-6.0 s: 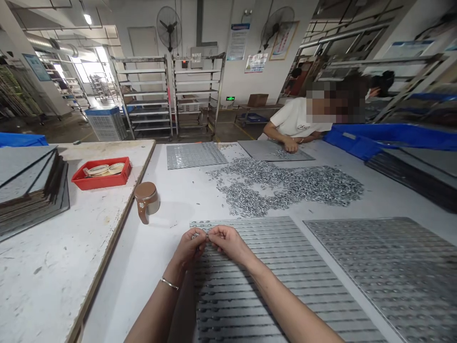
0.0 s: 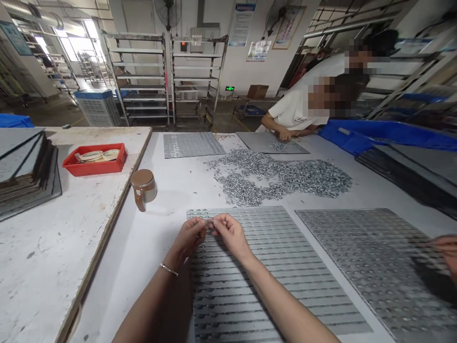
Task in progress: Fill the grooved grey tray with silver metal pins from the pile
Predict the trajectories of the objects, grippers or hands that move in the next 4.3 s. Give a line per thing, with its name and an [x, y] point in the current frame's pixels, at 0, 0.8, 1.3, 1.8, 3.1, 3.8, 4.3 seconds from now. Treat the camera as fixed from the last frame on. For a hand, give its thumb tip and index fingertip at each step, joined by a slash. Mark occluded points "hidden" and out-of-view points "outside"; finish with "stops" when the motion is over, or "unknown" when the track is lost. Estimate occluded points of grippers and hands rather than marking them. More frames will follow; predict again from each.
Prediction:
handful of silver metal pins: [198, 235] [190, 232] [198, 232] [191, 229] [190, 228] [198, 254] hidden
left hand: [206, 220]/[204, 224] [199, 220]/[197, 220] [205, 221]/[205, 224] [197, 216]/[193, 220] [196, 215]/[194, 215] [198, 231]/[207, 238] [225, 269]/[227, 281]
right hand: [213, 220]/[213, 223] [212, 232]/[214, 233] [214, 226]/[213, 227] [214, 241]/[214, 243] [216, 246]/[210, 247] [224, 256]/[215, 251] [231, 278]/[228, 284]

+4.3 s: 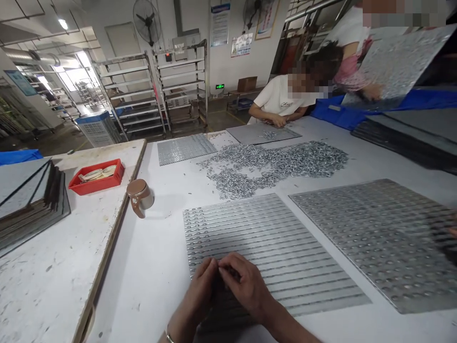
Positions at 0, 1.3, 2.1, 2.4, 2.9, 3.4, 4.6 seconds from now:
handful of silver metal pins: hidden hidden hidden [209, 285] [192, 273] [198, 280] [193, 278]
left hand: [216, 260]/[221, 272] [200, 254]/[211, 262] [207, 261]/[210, 277] [211, 263]/[216, 273] [193, 251]/[196, 259] [203, 258]/[205, 268] [197, 255]/[197, 267]
right hand: [223, 268]/[220, 274] [212, 258]/[209, 263] [212, 261]/[214, 273] [219, 258]/[219, 265] [212, 250]/[211, 256] [210, 262]/[207, 263] [208, 260]/[208, 262]

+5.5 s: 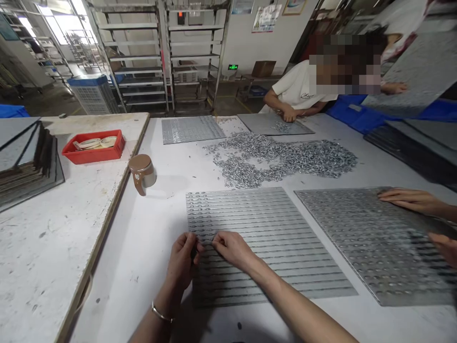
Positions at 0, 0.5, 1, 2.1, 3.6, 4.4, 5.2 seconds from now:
handful of silver metal pins: [193, 252] [197, 258] [197, 254] [207, 272] [190, 249] [205, 266] [204, 264]
left hand: [196, 233]/[197, 242] [205, 241]/[203, 238] [203, 239]/[205, 239] [218, 252]/[216, 262] [193, 233]/[195, 230] [212, 245]/[212, 252] [214, 247]/[210, 256]
right hand: [216, 241]/[215, 248] [214, 238]/[214, 241] [222, 237]/[221, 242] [220, 252]/[219, 254] [217, 253]/[218, 262] [227, 250]/[229, 256] [224, 254]/[223, 253]

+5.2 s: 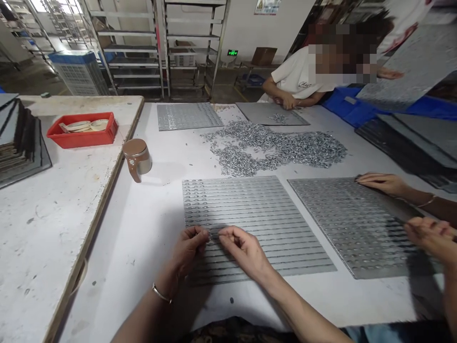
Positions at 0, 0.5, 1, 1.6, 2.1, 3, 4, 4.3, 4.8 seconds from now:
handful of silver metal pins: [199, 248] [204, 256] [188, 234] [191, 237] [200, 242] hidden [191, 241] [192, 241] [180, 257]
left hand: [209, 231]/[206, 240] [220, 240]/[213, 251] [190, 218]/[190, 220] [196, 224]/[194, 220] [206, 229]/[204, 228] [214, 236]/[211, 240] [199, 222]/[197, 230] [198, 224]/[194, 236] [181, 248]/[177, 254]
right hand: [219, 238]/[218, 237] [219, 241]/[220, 248] [218, 251]/[217, 255] [217, 249]/[212, 254] [221, 231]/[218, 233] [217, 242]/[209, 239] [217, 256]/[219, 260] [222, 249]/[223, 255] [216, 255]/[214, 261]

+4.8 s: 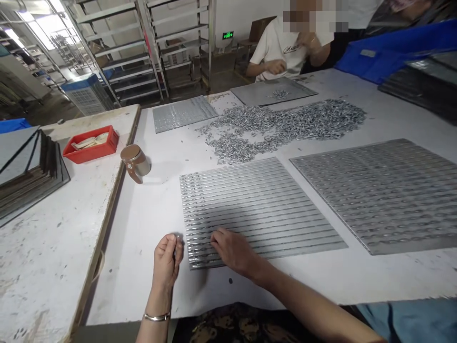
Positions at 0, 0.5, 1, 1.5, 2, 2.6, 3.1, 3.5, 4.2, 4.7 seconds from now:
handful of silver metal pins: [177, 244] [176, 248] [179, 255] [183, 264] [188, 273] [207, 288] [181, 272] [188, 277] hidden hidden
left hand: [176, 236]/[176, 243] [175, 236]/[175, 246] [180, 242]/[182, 250] [217, 264]/[214, 277] [191, 257]/[189, 262] [211, 265]/[212, 276] [181, 254]/[181, 256] [187, 258]/[194, 261] [215, 272]/[224, 288] [215, 281]/[214, 294]
right hand: [214, 242]/[214, 247] [215, 241]/[216, 246] [213, 241]/[215, 243] [223, 267]/[223, 272] [216, 245]/[217, 254] [218, 269]/[217, 273] [219, 253]/[214, 256] [217, 252]/[216, 255] [226, 279]/[224, 286] [221, 273]/[222, 279]

